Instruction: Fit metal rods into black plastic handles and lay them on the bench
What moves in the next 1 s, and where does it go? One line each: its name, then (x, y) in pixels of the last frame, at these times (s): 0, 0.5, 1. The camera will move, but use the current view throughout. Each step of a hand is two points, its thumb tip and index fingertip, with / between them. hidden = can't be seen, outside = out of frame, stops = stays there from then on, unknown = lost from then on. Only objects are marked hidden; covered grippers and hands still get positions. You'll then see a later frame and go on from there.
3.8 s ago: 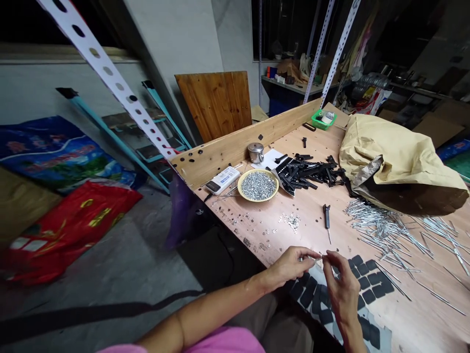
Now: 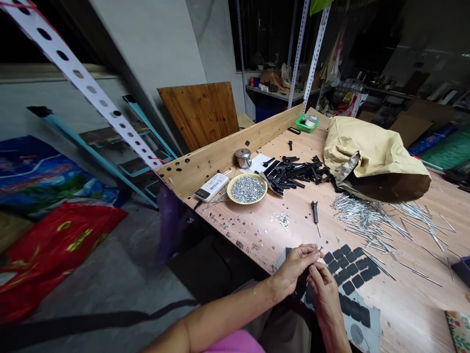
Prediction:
thin metal rod: (317, 258) (322, 265) (370, 259)
left hand: (323, 254)/(320, 256) (328, 261)/(324, 263) (317, 254)/(314, 246)
right hand: (310, 265)/(307, 265) (323, 271)/(317, 279) (368, 264)/(366, 271)

